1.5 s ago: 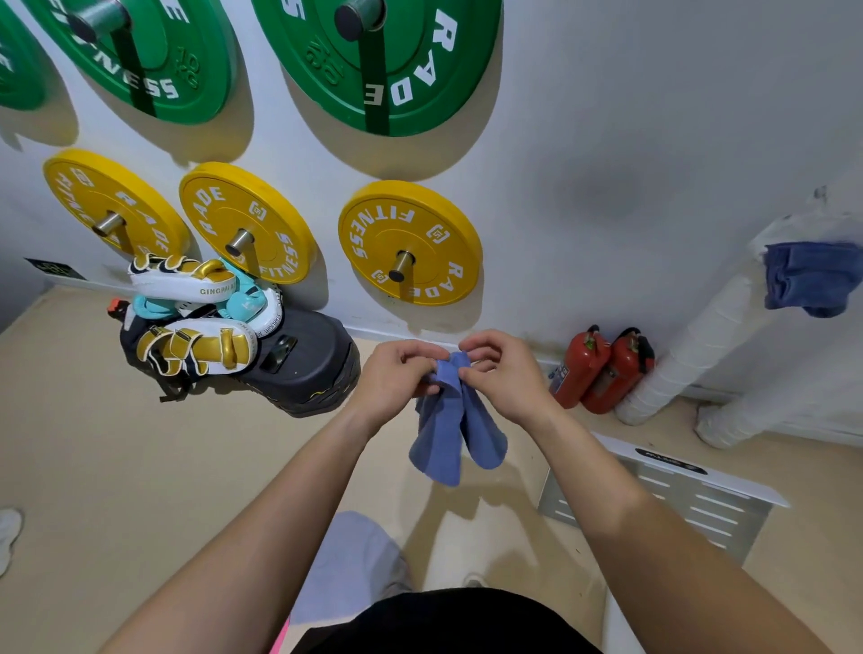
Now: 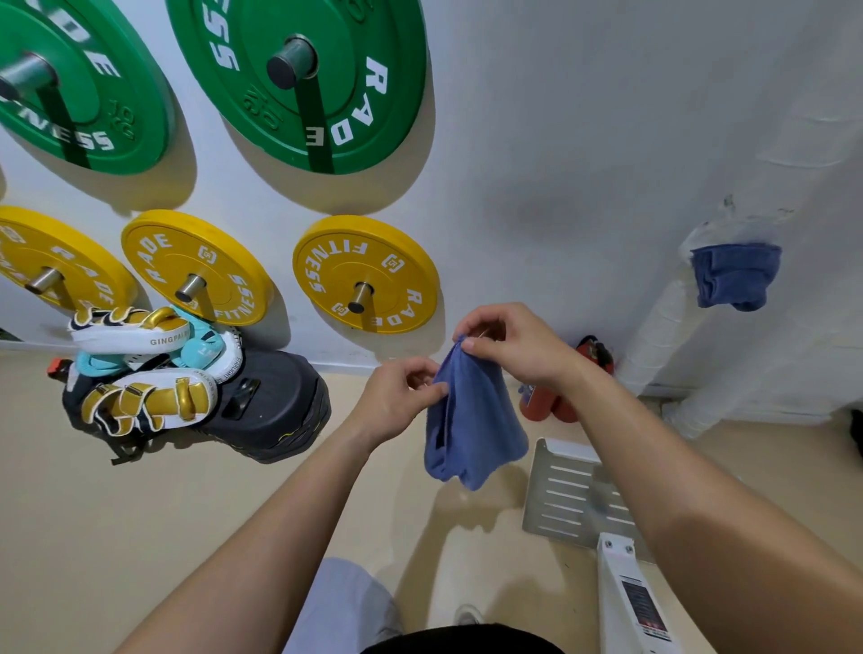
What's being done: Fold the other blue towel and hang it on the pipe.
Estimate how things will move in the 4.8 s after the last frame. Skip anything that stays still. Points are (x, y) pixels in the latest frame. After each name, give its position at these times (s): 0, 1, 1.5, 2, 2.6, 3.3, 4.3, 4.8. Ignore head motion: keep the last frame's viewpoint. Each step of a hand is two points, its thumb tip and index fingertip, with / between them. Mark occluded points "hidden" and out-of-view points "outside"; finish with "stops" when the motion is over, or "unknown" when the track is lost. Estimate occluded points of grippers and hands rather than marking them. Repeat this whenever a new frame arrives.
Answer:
blue towel: (472, 418) (473, 393) (489, 390) (500, 396) (555, 341) (640, 283) (729, 311) (827, 315)
left hand: (445, 386)/(444, 384) (350, 404)/(360, 400) (383, 426)/(396, 411) (417, 381)/(408, 376) (470, 280)/(471, 288) (614, 249)/(600, 257) (743, 268)/(759, 273) (786, 288)/(803, 277)
right hand: (463, 340)/(455, 343) (538, 319)/(533, 316) (584, 321)/(580, 319) (600, 324)/(595, 321) (669, 300)/(661, 301) (700, 279)/(697, 285) (746, 282)/(751, 275) (853, 292)/(857, 281)

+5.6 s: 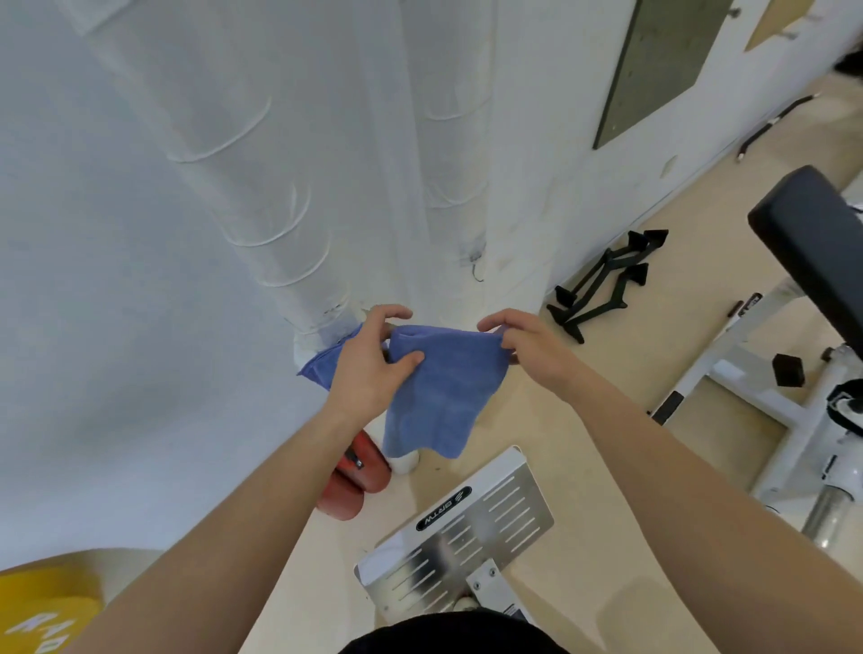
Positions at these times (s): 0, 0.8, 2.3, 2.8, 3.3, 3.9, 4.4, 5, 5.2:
blue towel: (445, 384) (445, 343) (428, 390) (428, 388) (458, 358) (474, 263) (475, 281) (481, 287) (483, 283)
left hand: (417, 353)/(409, 318) (433, 390)/(419, 384) (405, 347)/(404, 368) (436, 348)/(418, 357) (438, 323)/(436, 320) (445, 266)/(441, 267) (450, 286)/(440, 281) (460, 272)/(453, 283) (458, 273)/(463, 273)
right hand: (505, 343)/(479, 333) (432, 256)/(420, 255) (442, 344)/(448, 347) (430, 387)/(424, 386) (487, 371)/(497, 351) (497, 254)/(493, 244) (498, 265)/(503, 254) (488, 265)/(498, 263) (491, 266)/(490, 262)

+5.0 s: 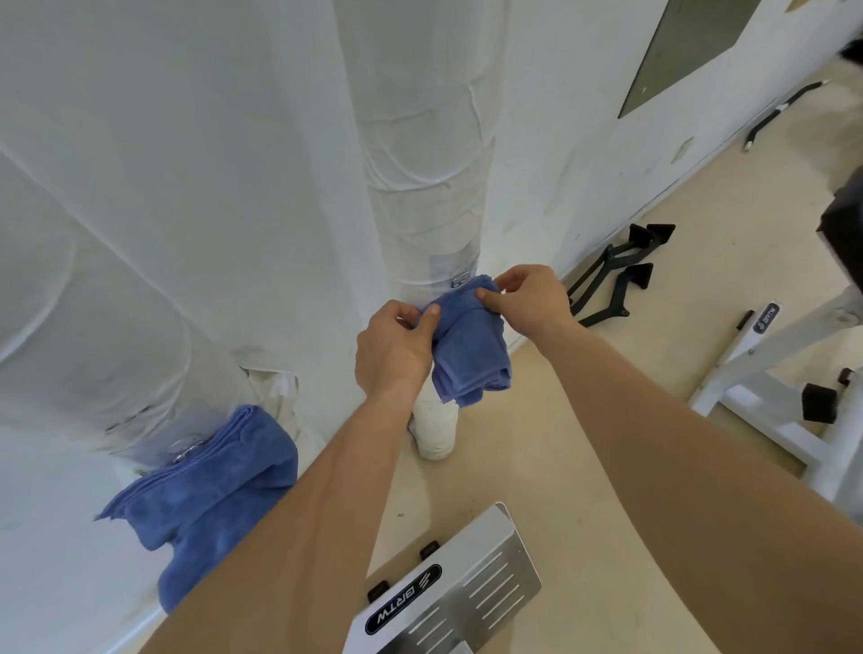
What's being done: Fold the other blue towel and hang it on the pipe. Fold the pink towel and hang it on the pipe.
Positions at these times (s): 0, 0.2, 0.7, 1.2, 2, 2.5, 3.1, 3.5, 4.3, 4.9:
blue towel: (468, 341) (472, 341) (474, 335) (475, 327) (472, 339) (458, 374) (424, 549) hidden hidden hidden
left hand: (432, 302)/(419, 320) (427, 306)/(436, 308) (460, 335)/(443, 314) (459, 339)/(442, 317) (449, 338)/(464, 312) (361, 416)/(346, 346) outside unknown
right hand: (478, 290)/(494, 286) (485, 293)/(483, 287) (486, 329)/(477, 298) (484, 343)/(474, 296) (482, 345)/(462, 296) (493, 382)/(482, 344) outside unknown

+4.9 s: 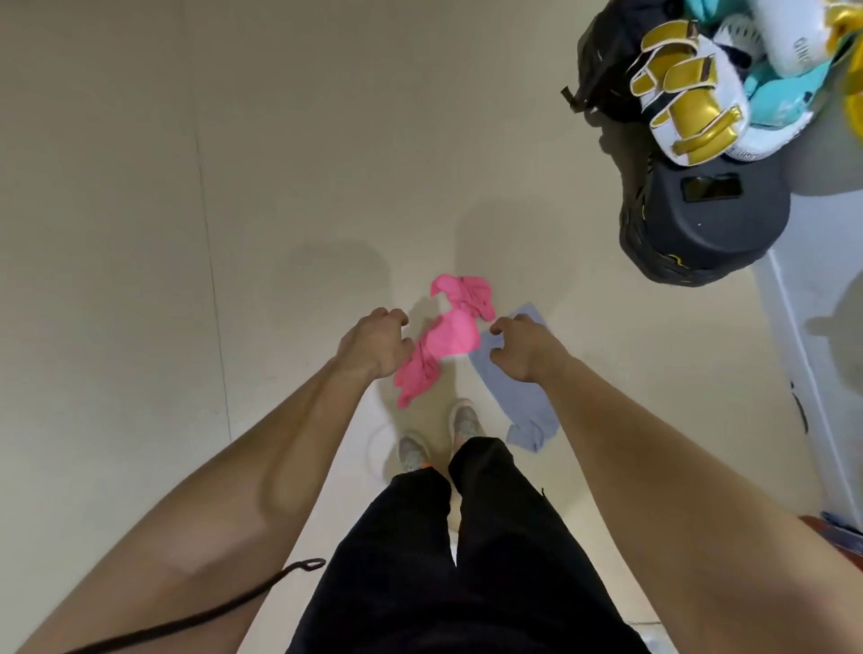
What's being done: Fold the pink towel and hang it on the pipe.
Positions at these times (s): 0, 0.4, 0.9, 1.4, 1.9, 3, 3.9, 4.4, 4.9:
pink towel: (465, 294) (465, 294) (470, 290) (464, 276) (491, 218) (626, 325) (734, 307) (655, 279) (704, 327)
left hand: (407, 338)/(403, 319) (423, 290)/(422, 279) (454, 288)/(457, 278) (452, 266)/(450, 264) (512, 156)/(509, 159) (746, 252)/(776, 235) (740, 253)/(727, 270) (819, 245)/(807, 255) (697, 239)/(698, 242)
right hand: (495, 350)/(494, 326) (471, 290)/(476, 286) (468, 301)/(475, 298) (477, 291)/(475, 290) (534, 248)/(537, 254) (751, 258)/(734, 268) outside (834, 309)/outside outside

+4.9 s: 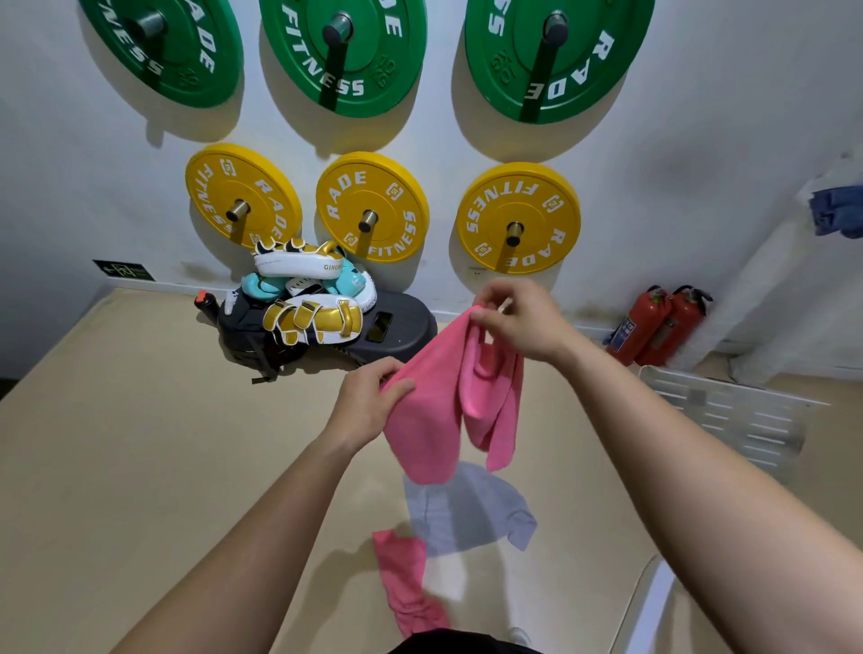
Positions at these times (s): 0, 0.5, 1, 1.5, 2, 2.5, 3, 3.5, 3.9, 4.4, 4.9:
pink towel: (456, 394) (455, 411) (449, 430) (445, 407) (436, 450) (446, 445) (432, 451) (436, 444) (443, 438) (459, 394) (463, 378)
left hand: (414, 381)/(416, 382) (418, 368)/(424, 369) (389, 384)/(395, 382) (369, 379)/(374, 375) (411, 388)/(410, 395) (427, 391)/(430, 393) (426, 393)/(425, 389) (436, 387)/(429, 391) (430, 381)/(431, 372) (441, 405)/(443, 397) (404, 443)/(410, 433)
right hand: (474, 313)/(478, 318) (475, 365)/(466, 330) (437, 363)/(438, 370) (495, 359)/(495, 365) (481, 368)/(477, 372) (436, 390)/(432, 390) (434, 388)/(430, 389) (434, 402)/(435, 392) (448, 372)/(437, 373) (463, 323)/(453, 325) (484, 274)/(480, 273)

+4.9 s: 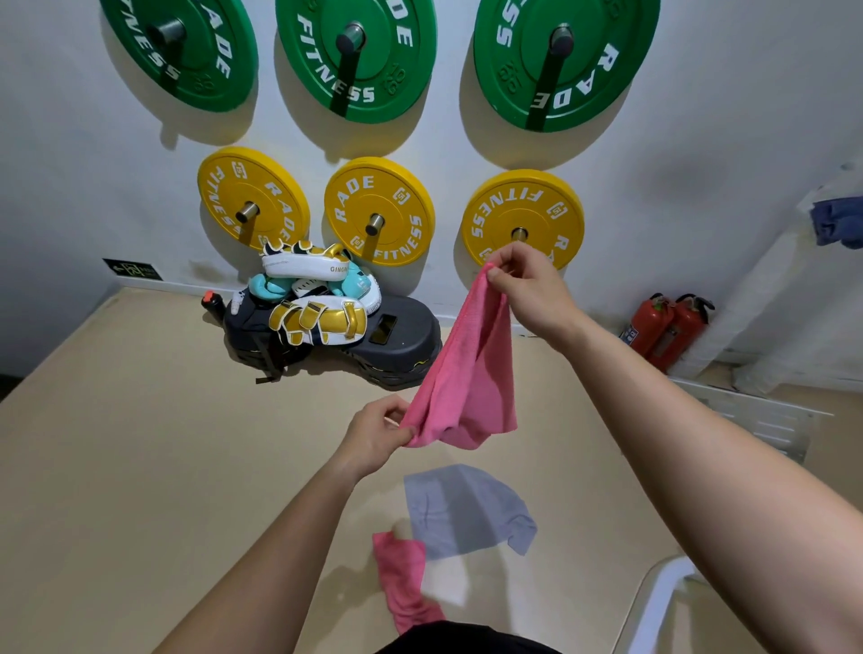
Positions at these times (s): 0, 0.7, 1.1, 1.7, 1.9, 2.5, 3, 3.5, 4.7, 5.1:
pink towel: (468, 371) (466, 405) (439, 397) (452, 404) (451, 417) (441, 435) (439, 444) (448, 439) (456, 418) (460, 422)
left hand: (409, 435)/(416, 425) (376, 409)/(371, 390) (353, 347)/(358, 354) (381, 352)/(375, 367) (428, 393)/(422, 401) (436, 412)/(435, 408) (399, 403)/(406, 398) (407, 419)/(400, 420) (444, 378)/(438, 372) (447, 372)/(437, 359)
right hand: (491, 270)/(487, 269) (534, 345)/(529, 346) (538, 363)/(530, 362) (532, 360)/(528, 358) (479, 395)/(479, 398) (443, 415)/(443, 414) (442, 407)/(445, 404) (447, 413)/(448, 405) (506, 392)/(486, 375) (444, 364)/(444, 361)

